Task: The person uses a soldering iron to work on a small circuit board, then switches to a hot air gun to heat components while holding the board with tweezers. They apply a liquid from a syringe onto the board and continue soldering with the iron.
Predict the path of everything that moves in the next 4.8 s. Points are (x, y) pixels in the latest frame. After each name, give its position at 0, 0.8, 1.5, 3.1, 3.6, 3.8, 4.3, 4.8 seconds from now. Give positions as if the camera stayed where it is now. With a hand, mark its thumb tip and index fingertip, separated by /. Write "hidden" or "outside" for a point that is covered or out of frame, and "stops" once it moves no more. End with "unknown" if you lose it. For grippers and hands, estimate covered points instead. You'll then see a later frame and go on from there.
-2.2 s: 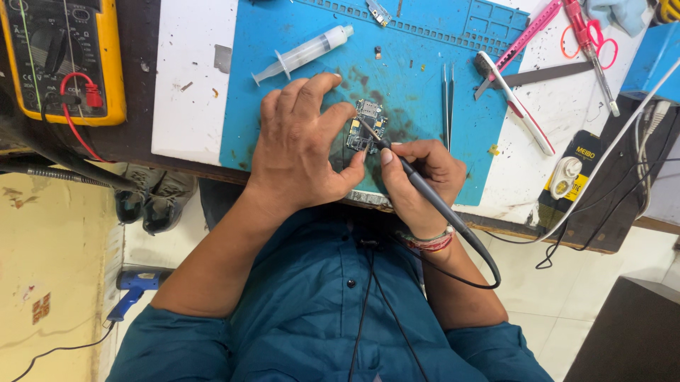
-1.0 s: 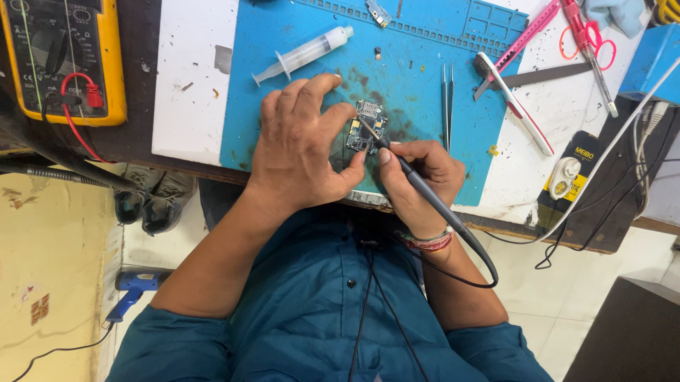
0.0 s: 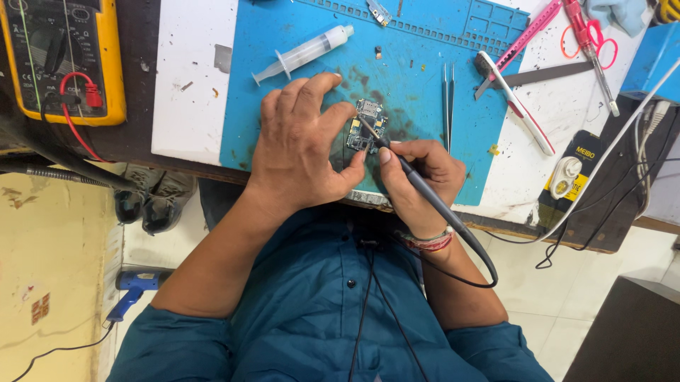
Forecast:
black and yellow hot air gun: hidden hidden hidden hidden hidden hidden outside (327, 155)
left hand: (360, 155)/(348, 113) (360, 156)/(348, 112) (360, 154)/(348, 112) (261, 201)/(252, 199) (111, 190)/(80, 182) (45, 147)/outside outside (261, 222)/(238, 202)

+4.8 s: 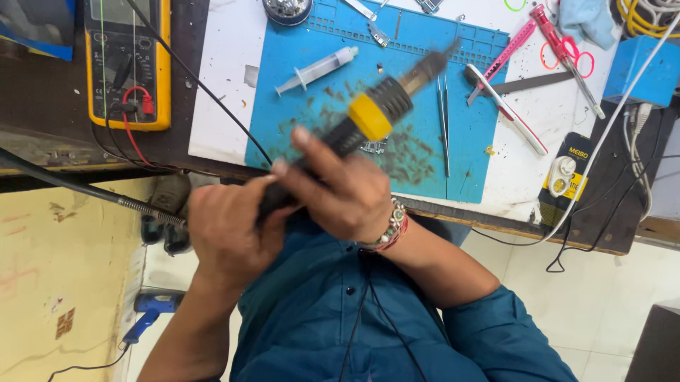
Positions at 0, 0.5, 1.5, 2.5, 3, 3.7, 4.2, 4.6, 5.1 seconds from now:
black and yellow hot air gun: (345, 136) (322, 152) (286, 128) (267, 149) (268, 147) (319, 55) (328, 50) (318, 58) (316, 76)
metal tweezers: (444, 125) (444, 125) (472, 117) (450, 99) (450, 98) (429, 141) stops
left hand: (286, 198)/(266, 180) (288, 214)/(259, 154) (306, 96)/(286, 111) (220, 122)/(221, 138) (224, 118)/(224, 133) outside/(314, 26) (352, 5)/(346, 16) (371, 27)/(349, 60) (373, 59)/(339, 79)
right hand: (304, 176)/(281, 166) (295, 191)/(278, 167) (477, 112)/(482, 113) (418, 103)/(421, 92) (420, 103)/(423, 91) (401, 136)/(405, 126) (394, 134)/(399, 123) stops

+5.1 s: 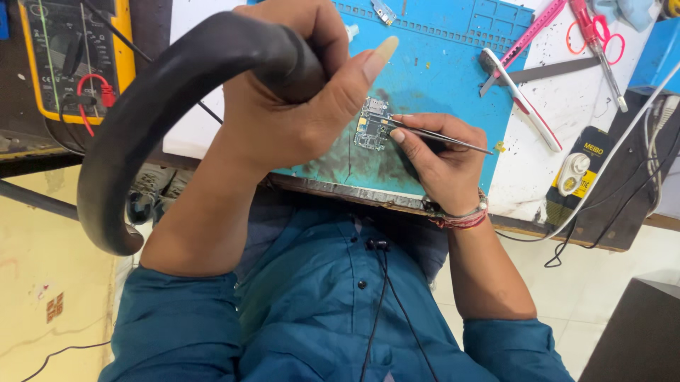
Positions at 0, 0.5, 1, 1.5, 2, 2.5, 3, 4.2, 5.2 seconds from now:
small circuit board: (373, 125) (373, 125) (369, 107) (379, 105) stops
black and yellow hot air gun: (306, 79) (290, 103) (340, 40) (333, 35) (330, 35) stops
metal tweezers: (433, 136) (429, 132) (413, 105) (445, 133) (420, 144) stops
left hand: (376, 57)/(335, 82) (369, 76)/(329, 101) outside/(374, 7) outside/(370, 15) outside/(367, 6) outside outside/(354, 14) outside/(344, 7) outside/(342, 1)
right hand: (399, 132)/(405, 120) (381, 137)/(416, 109) (372, 133)/(398, 84) (432, 133)/(445, 100) (402, 133)/(410, 119) (398, 131)/(405, 123) stops

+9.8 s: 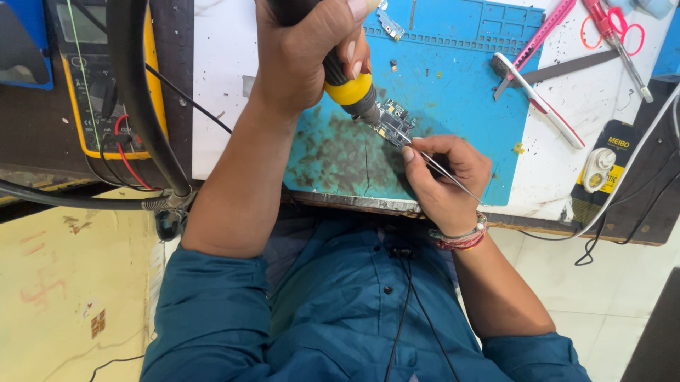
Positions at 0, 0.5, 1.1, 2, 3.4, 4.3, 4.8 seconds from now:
left hand: (357, 3)/(358, 29) (357, 5)/(357, 30) (356, 4)/(358, 27) (357, 4)/(359, 28) (354, 5)/(356, 28) (354, 5)/(357, 27) (335, 6)/(328, 44)

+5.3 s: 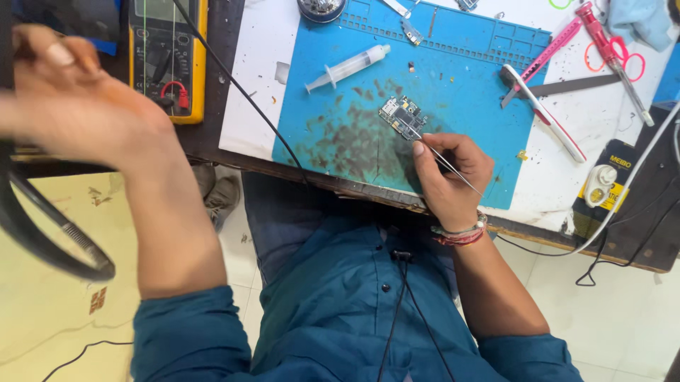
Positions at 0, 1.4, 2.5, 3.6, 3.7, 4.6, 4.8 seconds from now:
clear plastic syringe: (348, 68) (348, 68) (333, 78) (353, 111) stops
left hand: outside/(48, 38) (366, 136)/(364, 126) (337, 91)/(328, 72) (348, 118)/(341, 101) stops
right hand: (420, 143)/(427, 139) (408, 144)/(412, 134) (419, 139)/(429, 127) (425, 141)/(432, 129) (425, 141)/(432, 129) (426, 139)/(434, 125) (422, 138)/(428, 124)

